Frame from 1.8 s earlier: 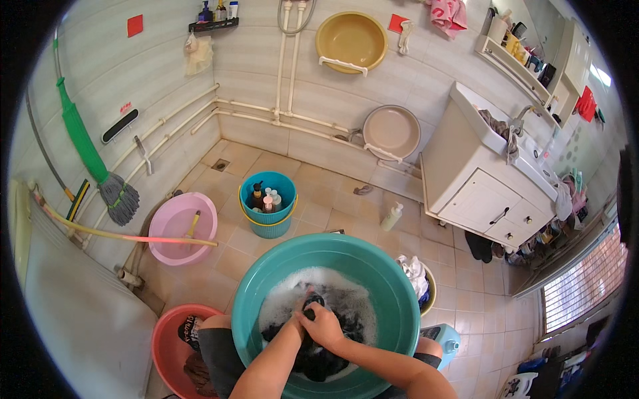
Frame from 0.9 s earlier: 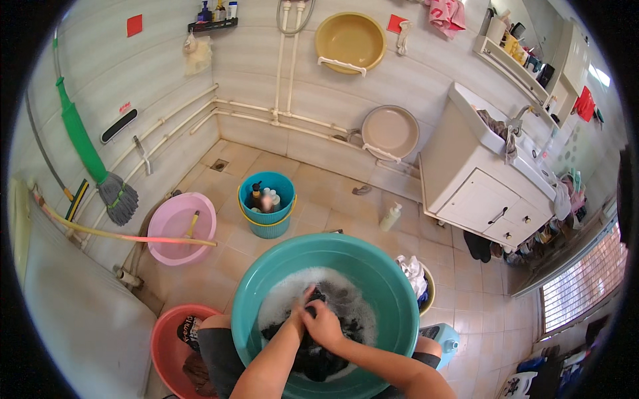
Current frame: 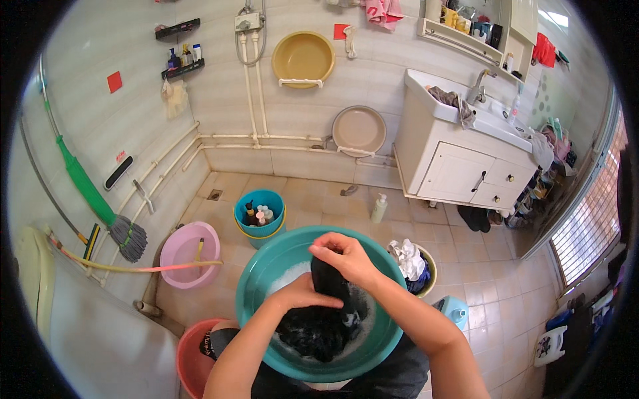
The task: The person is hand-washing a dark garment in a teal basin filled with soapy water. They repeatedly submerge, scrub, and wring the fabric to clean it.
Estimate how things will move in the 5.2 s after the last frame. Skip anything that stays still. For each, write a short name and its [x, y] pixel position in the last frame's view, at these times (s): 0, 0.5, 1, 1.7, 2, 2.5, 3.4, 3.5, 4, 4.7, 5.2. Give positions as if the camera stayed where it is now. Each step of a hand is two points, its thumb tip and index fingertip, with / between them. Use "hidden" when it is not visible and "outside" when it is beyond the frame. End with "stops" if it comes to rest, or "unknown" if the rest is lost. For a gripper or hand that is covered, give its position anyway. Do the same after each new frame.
black wet garment: [319, 319] [311, 297] [319, 302] [319, 328] [320, 330] [326, 313] [315, 333] [313, 337] [315, 331] [311, 336] [316, 331]
left hand: [338, 304]/[335, 274] [301, 261]/[303, 244] [271, 258]/[275, 255] [320, 295]/[309, 281] [297, 290]/[295, 287] [295, 279]/[310, 280] [292, 275]/[312, 281] [291, 277]/[306, 282] [301, 276]/[304, 280] [296, 275]/[309, 276] [303, 276]/[307, 283]
right hand: [319, 247]/[315, 246] [331, 307]/[328, 294] [367, 282]/[362, 270] [324, 300]/[326, 284] [331, 292]/[336, 280] [289, 303]/[295, 302] [299, 298]/[304, 288] [294, 299]/[301, 296] [317, 277]/[323, 281] [290, 297]/[298, 296] [318, 275]/[322, 281]

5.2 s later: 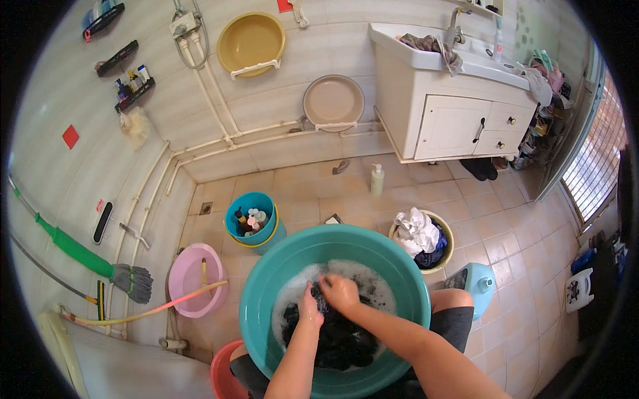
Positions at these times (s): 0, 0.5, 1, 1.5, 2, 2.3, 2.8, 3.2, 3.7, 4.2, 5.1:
black wet garment: [335, 337] [334, 338] [335, 341] [333, 324] [333, 344] [337, 328] [332, 342] [336, 330] stops
left hand: [308, 282]/[315, 285] [297, 283]/[311, 284] [307, 285]/[317, 287] [300, 284]/[297, 283] [302, 285]/[315, 281] [313, 279]/[313, 280] [294, 284]/[313, 283] [318, 281]/[318, 283] [298, 282]/[314, 281] [314, 282]/[314, 284] [313, 281]/[313, 284]
right hand: [323, 280]/[329, 283] [312, 299]/[315, 285] [307, 299]/[314, 298] [341, 290]/[347, 277] [299, 310]/[305, 305] [337, 274]/[347, 274] [299, 309]/[304, 301] [331, 278]/[337, 278] [315, 295]/[320, 284] [336, 273]/[342, 274] [323, 273]/[332, 274]

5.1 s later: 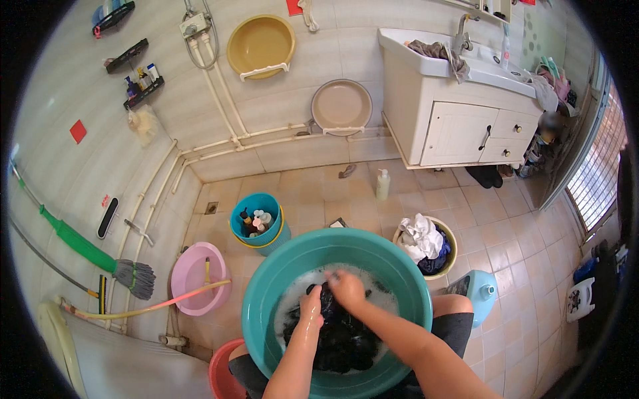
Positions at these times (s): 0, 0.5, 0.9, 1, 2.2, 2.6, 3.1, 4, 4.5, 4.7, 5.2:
black wet garment: [337, 333] [337, 322] [339, 328] [335, 329] [325, 321] [328, 312] [339, 322] [337, 326] [347, 326] stops
left hand: [318, 282]/[318, 285] [326, 304]/[309, 295] [329, 308]/[318, 320] [318, 305]/[314, 315] [283, 316]/[273, 304] [267, 285]/[273, 283] [326, 300]/[314, 296] [319, 281]/[324, 276] [324, 289]/[310, 294] [327, 288]/[315, 291] [330, 277]/[333, 285]
right hand: [328, 274]/[337, 276] [332, 253]/[325, 253] [349, 281]/[338, 268] [352, 307]/[343, 292] [382, 317]/[387, 296] [376, 265]/[373, 268] [347, 293]/[343, 279] [310, 314]/[313, 305] [341, 287]/[352, 274] [347, 280]/[359, 270] [337, 276]/[346, 279]

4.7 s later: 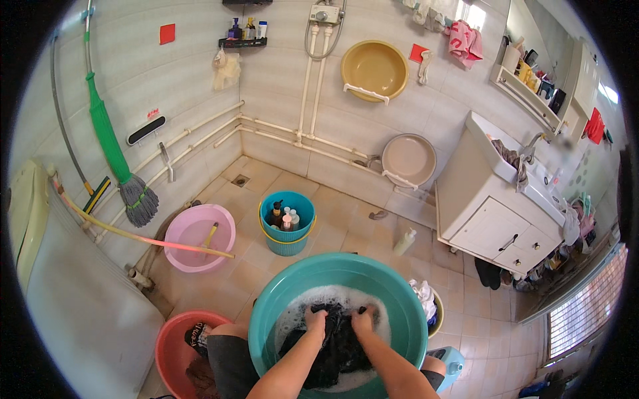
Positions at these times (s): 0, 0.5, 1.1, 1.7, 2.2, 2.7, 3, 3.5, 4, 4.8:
black wet garment: [333, 347] [333, 350] [325, 355] [335, 349] [322, 356] [334, 348] [327, 354] [339, 333] [343, 333] [364, 328]
left hand: [328, 308]/[312, 306] [337, 300]/[332, 307] [323, 299]/[328, 304] [333, 297]/[334, 306] [327, 301]/[325, 306] [333, 305]/[321, 308] [327, 303]/[323, 309] [337, 284]/[327, 279] [318, 331]/[313, 327] [296, 268]/[294, 271]
right hand: [349, 309]/[362, 305] [346, 301]/[349, 308] [325, 315]/[335, 313] [351, 305]/[354, 310] [327, 316]/[336, 315] [349, 315]/[361, 313] [334, 313]/[342, 311] [373, 299]/[378, 305] [386, 308]/[386, 303] [435, 317]/[441, 308]

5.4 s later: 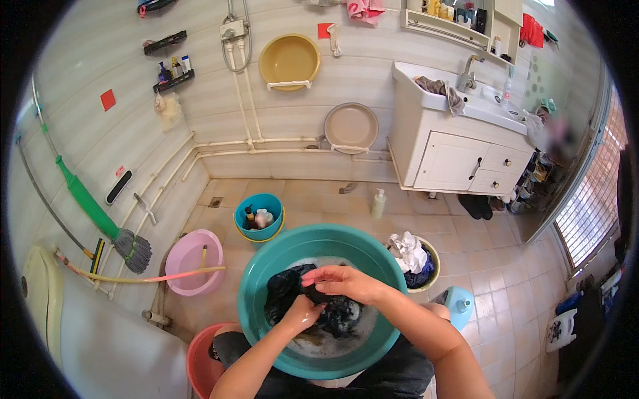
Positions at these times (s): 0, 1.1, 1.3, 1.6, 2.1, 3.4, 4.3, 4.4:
black wet garment: [313, 303] [321, 278] [317, 281] [324, 280] [320, 296] [319, 299] [323, 309] [322, 309]
left hand: [329, 305]/[323, 303] [248, 259]/[254, 262] [244, 259]/[251, 262] [239, 268]/[242, 273] [276, 295]/[271, 283] [280, 262]/[284, 265] [296, 274]/[298, 278] [297, 271]/[302, 276]
right hand: [324, 283]/[313, 274] [396, 234]/[393, 231] [390, 246]/[385, 246] [422, 230]/[419, 233] [369, 262]/[369, 251] [349, 273]/[351, 273] [329, 278]/[334, 272] [325, 279]/[332, 271]

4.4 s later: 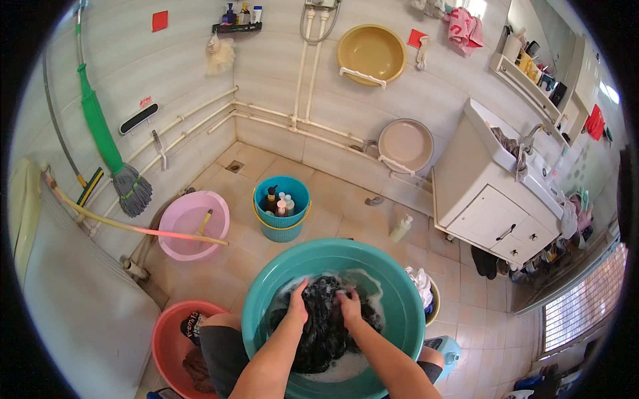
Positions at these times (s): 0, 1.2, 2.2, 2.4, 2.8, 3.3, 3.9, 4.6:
black wet garment: [321, 325] [319, 345] [318, 346] [322, 342] [329, 338] [325, 342] [328, 340] [324, 336]
left hand: [309, 280]/[309, 284] [324, 286]/[330, 291] [320, 286]/[328, 293] [320, 284]/[325, 291] [319, 298]/[301, 295] [323, 284]/[327, 289] [320, 298]/[306, 295] [321, 289]/[306, 290]
right hand: [335, 296]/[342, 288] [303, 310]/[311, 307] [306, 308]/[314, 308] [329, 284]/[334, 288] [348, 297]/[358, 292] [325, 289]/[330, 296] [343, 298]/[351, 295] [336, 300]/[345, 298]

